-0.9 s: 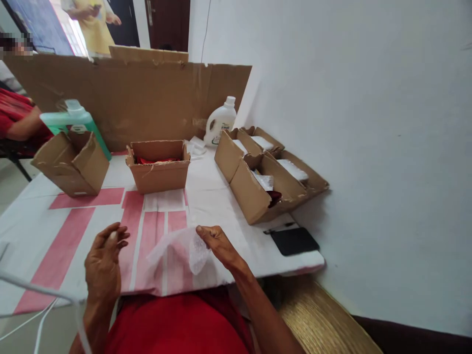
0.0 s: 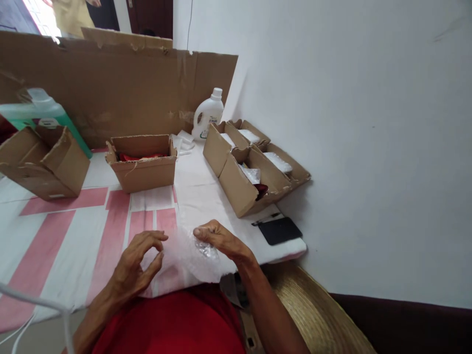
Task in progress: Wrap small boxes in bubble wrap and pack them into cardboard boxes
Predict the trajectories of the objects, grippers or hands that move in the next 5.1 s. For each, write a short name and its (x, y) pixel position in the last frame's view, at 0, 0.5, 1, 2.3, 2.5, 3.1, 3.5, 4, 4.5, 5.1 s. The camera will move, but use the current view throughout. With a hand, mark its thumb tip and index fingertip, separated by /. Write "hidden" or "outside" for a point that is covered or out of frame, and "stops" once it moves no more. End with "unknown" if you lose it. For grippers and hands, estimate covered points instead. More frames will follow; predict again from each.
bubble wrap sheet: (186, 256) (178, 252) (179, 237) (173, 245) (173, 244) (173, 242) (175, 240) (175, 240) (176, 249) (174, 239)
left hand: (159, 252)/(162, 253) (183, 272)/(187, 277) (161, 252)/(158, 228) (139, 265)/(138, 263) (142, 259)/(138, 258) (151, 268)/(156, 256) (150, 272)/(156, 260) (150, 267)/(157, 259) (165, 298)/(169, 265) (167, 257)/(162, 243)
right hand: (193, 230)/(212, 241) (190, 207)/(200, 213) (147, 250)/(155, 222) (214, 247)/(211, 250) (213, 245)/(211, 248) (214, 243)/(214, 241) (160, 273)/(163, 247) (161, 264)/(162, 258) (188, 270)/(181, 268) (190, 256)/(189, 262)

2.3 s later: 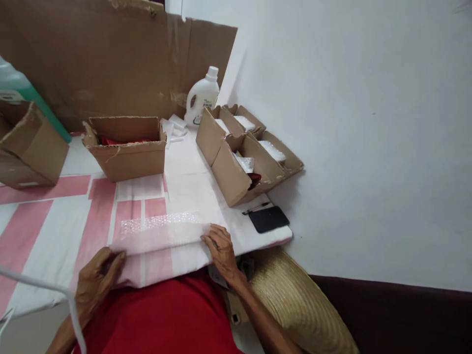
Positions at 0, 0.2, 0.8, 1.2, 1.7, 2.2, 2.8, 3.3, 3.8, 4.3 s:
bubble wrap sheet: (161, 236) (161, 235) (161, 233) (162, 230) (163, 230) (164, 240) (163, 229) (166, 228) stops
left hand: (125, 257)/(124, 255) (128, 252)/(124, 250) (138, 259)/(143, 248) (137, 263)/(144, 251) (137, 258)/(145, 251) (152, 289)/(156, 257) (156, 248)/(150, 234) (154, 255)/(162, 247) (153, 218)/(152, 208) (172, 244)/(174, 223)
right hand: (204, 237)/(201, 239) (203, 235)/(201, 238) (205, 232)/(204, 231) (148, 264)/(151, 239) (149, 255)/(150, 249) (176, 261)/(169, 258) (180, 246)/(178, 252) (174, 255)/(177, 237) (178, 220)/(178, 220) (175, 230)/(171, 217)

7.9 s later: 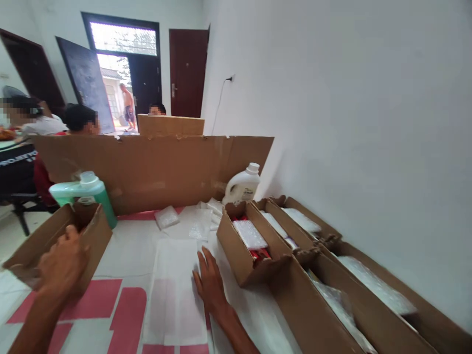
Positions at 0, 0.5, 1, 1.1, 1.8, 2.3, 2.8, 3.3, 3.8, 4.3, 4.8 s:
open cardboard box with red and brown packets: (63, 246) (107, 258) (149, 253) (154, 256) (159, 267) stops
bubble wrap sheet: (196, 220) (204, 214) (201, 222) (213, 236) hidden hidden outside outside outside outside outside
left hand: (87, 240)/(78, 239) (101, 292)/(111, 278) (133, 279)/(148, 271) (140, 277)/(152, 272) outside outside outside outside outside outside outside
right hand: (200, 271)/(198, 252) (199, 227)/(202, 222) (222, 230)/(219, 226) (239, 243)/(238, 240) unknown

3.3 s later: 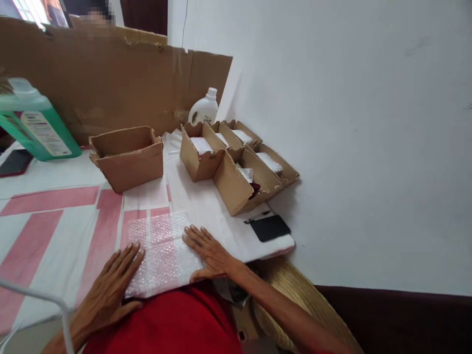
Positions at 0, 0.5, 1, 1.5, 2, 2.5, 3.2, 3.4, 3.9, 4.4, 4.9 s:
bubble wrap sheet: (160, 254) (160, 259) (159, 244) (159, 243) (160, 240) (160, 241) (165, 241) (169, 247) (177, 248) (175, 250) (176, 258)
left hand: (140, 293)/(144, 255) (115, 283)/(132, 268) (129, 265)/(129, 267) (132, 255)/(126, 267) (146, 274)/(150, 259) (137, 265)/(146, 259) (153, 276)/(156, 264) (150, 277)/(161, 269) (165, 266)/(167, 265) (172, 281)/(173, 268) (161, 283)/(171, 283)
right hand: (189, 281)/(183, 237) (195, 275)/(188, 248) (192, 246)/(191, 250) (192, 243)/(193, 251) (193, 243)/(194, 249) (166, 259)/(169, 259) (160, 267)/(160, 269) (176, 269)/(169, 269) (187, 268)/(182, 270) (195, 274)/(184, 270) (196, 274)/(185, 267)

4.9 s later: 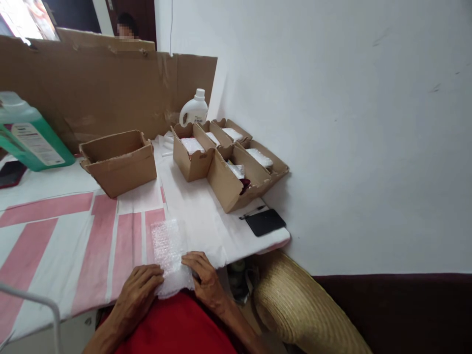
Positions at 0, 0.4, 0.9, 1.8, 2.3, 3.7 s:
open cardboard box with red and brown packets: (119, 163) (119, 163) (119, 163) (119, 163) (119, 163) (109, 151)
bubble wrap sheet: (170, 258) (168, 248) (165, 243) (161, 229) (164, 229) (116, 150)
left hand: (156, 284)/(165, 282) (156, 275)/(157, 273) (164, 272)/(165, 257) (152, 224)/(154, 217) (159, 241)/(164, 225) (101, 183)/(75, 171)
right hand: (191, 273)/(180, 266) (186, 263)/(183, 267) (185, 253)/(185, 260) (164, 241)/(162, 224) (170, 237)/(166, 229) (140, 135)/(140, 138)

